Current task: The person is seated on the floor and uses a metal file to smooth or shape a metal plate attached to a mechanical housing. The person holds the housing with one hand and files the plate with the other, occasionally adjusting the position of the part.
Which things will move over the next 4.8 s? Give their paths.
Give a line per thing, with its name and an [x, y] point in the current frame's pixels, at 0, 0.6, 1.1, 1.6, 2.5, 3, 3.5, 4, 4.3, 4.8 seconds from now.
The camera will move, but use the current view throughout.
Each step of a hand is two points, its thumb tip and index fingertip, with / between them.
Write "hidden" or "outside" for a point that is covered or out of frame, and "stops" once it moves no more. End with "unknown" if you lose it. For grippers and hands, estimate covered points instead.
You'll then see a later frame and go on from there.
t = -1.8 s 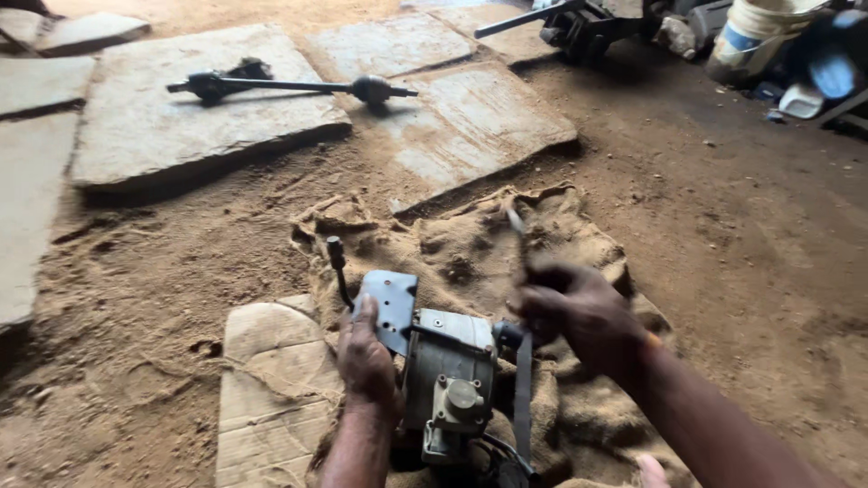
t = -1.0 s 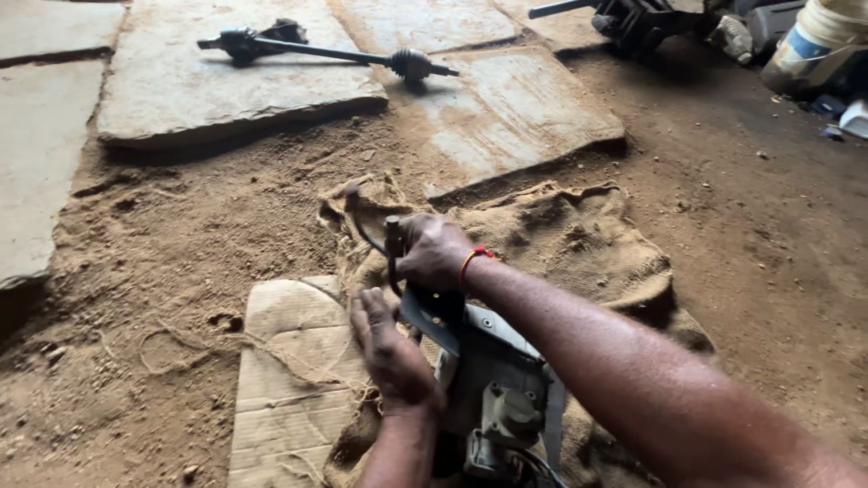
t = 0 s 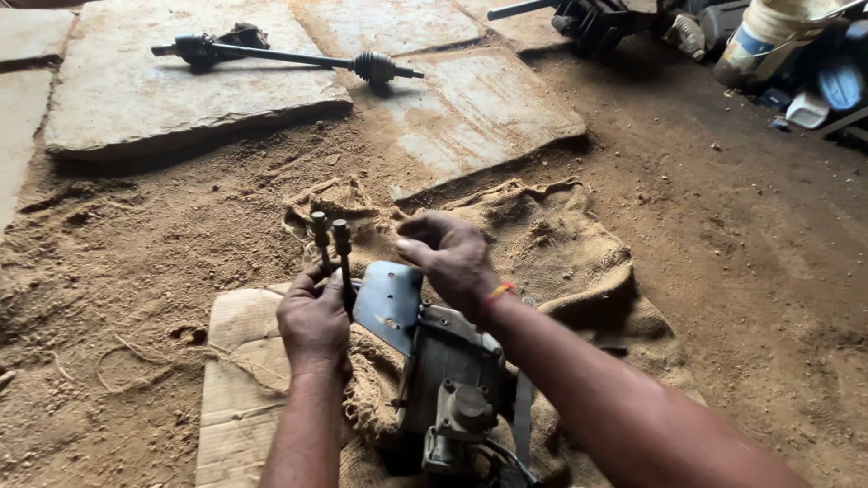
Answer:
bent metal pipe with end fitting: [324, 252] [350, 260] [360, 272] [344, 266] [338, 269] [329, 264] stops
left hand: [338, 280]/[339, 272] [363, 288]/[361, 278] [352, 292]/[364, 262] [357, 270]/[353, 266] [354, 282]/[357, 270] [347, 279]/[350, 273] stops
right hand: [402, 245]/[398, 236] [456, 322]/[457, 320] [470, 315]/[469, 312] [457, 320]/[465, 309] [530, 284]/[529, 282] [550, 311]/[549, 306] [507, 305]/[521, 307] [531, 305]/[537, 300] [531, 288]/[533, 289] [542, 291]/[535, 286]

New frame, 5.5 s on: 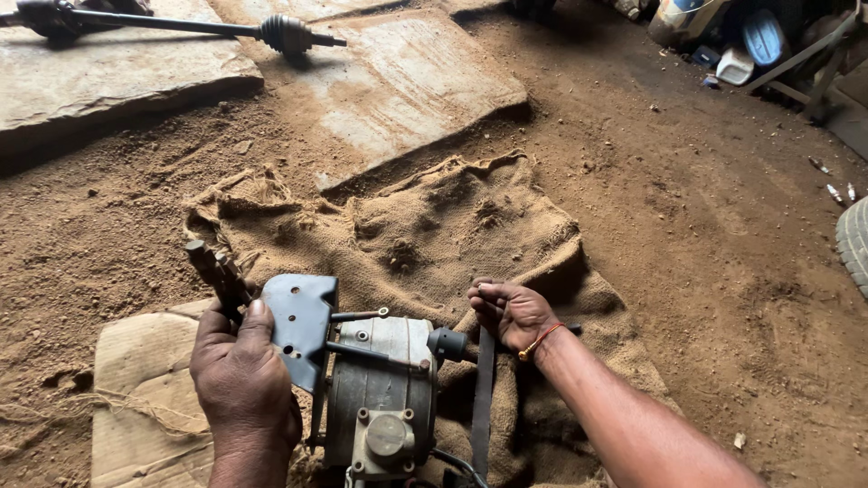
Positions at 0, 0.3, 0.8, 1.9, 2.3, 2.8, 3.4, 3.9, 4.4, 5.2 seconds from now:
bent metal pipe with end fitting: [229, 286] [234, 282] [251, 281] [238, 279] [239, 281] [250, 277] [249, 274] [249, 275] [246, 276] [237, 279]
left hand: [254, 301]/[258, 290] [262, 297]/[269, 285] [272, 294]/[270, 276] [263, 294]/[269, 281] [262, 294]/[271, 284] [271, 294]/[272, 279] [268, 290]/[272, 279] [269, 290]/[275, 284] [266, 291]/[273, 281] [255, 293]/[254, 280]
right hand: [485, 284]/[481, 280] [457, 262]/[454, 257] [389, 302]/[383, 299] [474, 287]/[474, 278] [467, 292]/[470, 293] [412, 292]/[405, 283] [405, 300]/[392, 292] [417, 294]/[393, 291] [386, 289]/[383, 294] [366, 297]/[372, 298]

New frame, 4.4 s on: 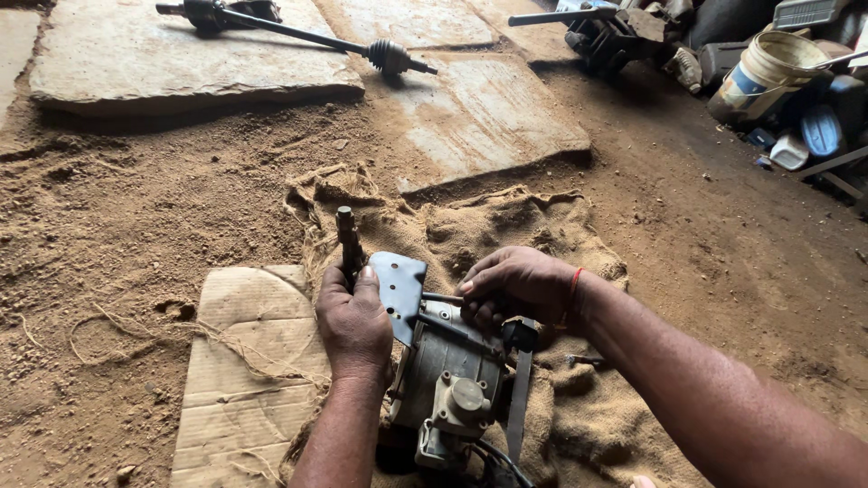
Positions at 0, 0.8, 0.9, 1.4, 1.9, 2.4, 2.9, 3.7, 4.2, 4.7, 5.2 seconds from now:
bent metal pipe with end fitting: [351, 251] [343, 252] [339, 251] [327, 253] [326, 252] [320, 259] [319, 253] stops
left hand: [366, 267]/[370, 260] [358, 267]/[355, 256] [354, 268]/[347, 253] [316, 265]/[350, 256] [325, 266]/[351, 259] [329, 267]/[348, 256] [322, 261]/[345, 256] [320, 262]/[334, 252] [322, 262]/[341, 254] [327, 265]/[341, 256] [329, 270]/[330, 254]
right hand: [467, 286]/[461, 291] [446, 291]/[448, 294] [444, 289]/[446, 292] [442, 293]/[438, 290] [439, 293]/[435, 292] [434, 299]/[433, 297] stops

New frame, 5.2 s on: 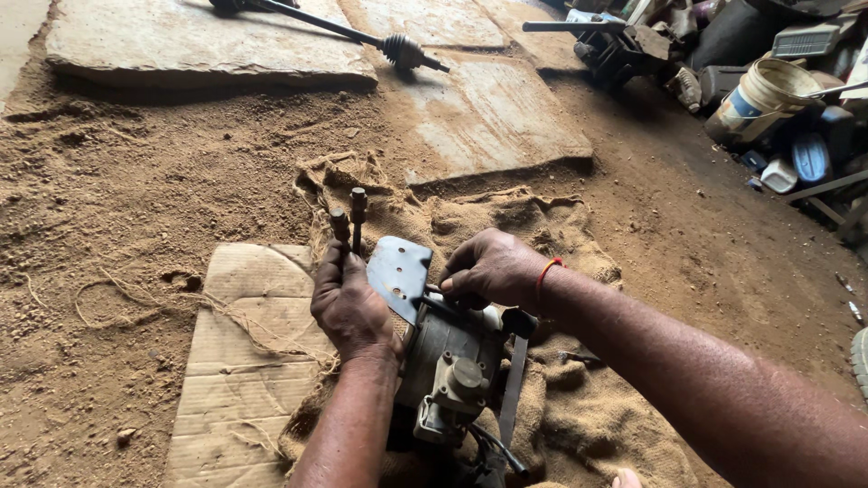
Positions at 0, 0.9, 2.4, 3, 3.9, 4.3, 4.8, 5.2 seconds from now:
bent metal pipe with end fitting: [340, 233] [341, 231] [342, 226] [346, 228] [356, 227] [355, 226] [360, 223] [364, 223]
left hand: [347, 252]/[348, 237] [348, 254]/[345, 235] [352, 251]/[348, 235] [353, 257]/[351, 238] [361, 255]/[355, 233] [358, 250]/[356, 227] [355, 240]/[372, 227] [359, 237]/[382, 228]
right hand: [443, 287]/[441, 284] [444, 285]/[441, 284] [452, 291]/[446, 290] [458, 293]/[447, 289] [464, 295]/[458, 296] [461, 296]/[470, 297] [456, 286]/[471, 296] [443, 283]/[469, 304]

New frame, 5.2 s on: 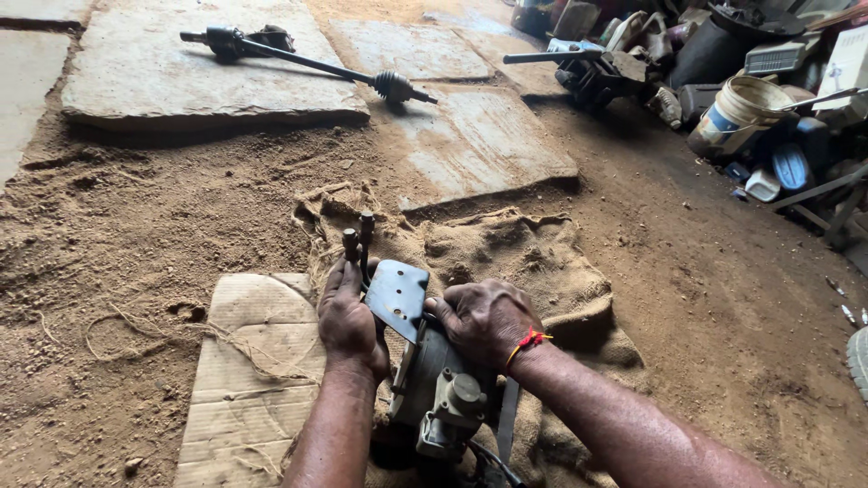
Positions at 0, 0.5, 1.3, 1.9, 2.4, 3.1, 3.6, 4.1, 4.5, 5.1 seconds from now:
left hand: [347, 264]/[368, 254] [350, 263]/[360, 251] [346, 263]/[358, 253] [346, 269]/[352, 255] [349, 271]/[351, 255] [349, 270]/[354, 255] [347, 263]/[362, 251] [352, 263]/[357, 245] [353, 269]/[358, 254] [356, 264]/[363, 250]
right hand: [427, 304]/[454, 323] [437, 307]/[455, 315] [453, 312]/[442, 307] [455, 311]/[442, 308] [452, 305]/[447, 306] [444, 305]/[456, 305] [434, 297]/[451, 308] [461, 303]/[452, 306] [455, 303]/[463, 310] [440, 305]/[463, 314]

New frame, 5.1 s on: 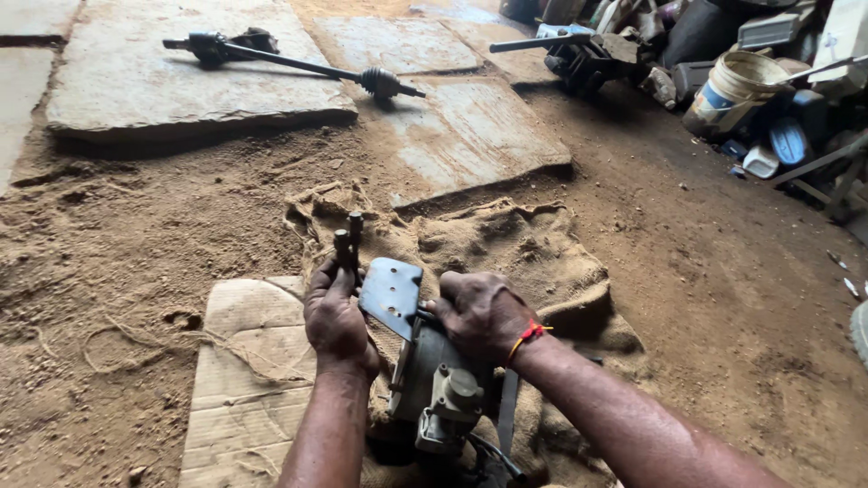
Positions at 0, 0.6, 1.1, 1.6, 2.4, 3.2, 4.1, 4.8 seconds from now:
left hand: [342, 265]/[349, 251] [344, 265]/[349, 251] [342, 267]/[351, 252] [341, 266]/[350, 254] [340, 266]/[347, 250] [342, 267]/[347, 252] [354, 268]/[356, 257] [361, 281]/[357, 265]
right hand: [429, 303]/[453, 310] [446, 300]/[457, 308] [439, 299]/[456, 307] [433, 300]/[451, 311] [430, 297]/[450, 314] [472, 249]/[470, 265] [456, 287]/[458, 290] [458, 299]/[460, 298]

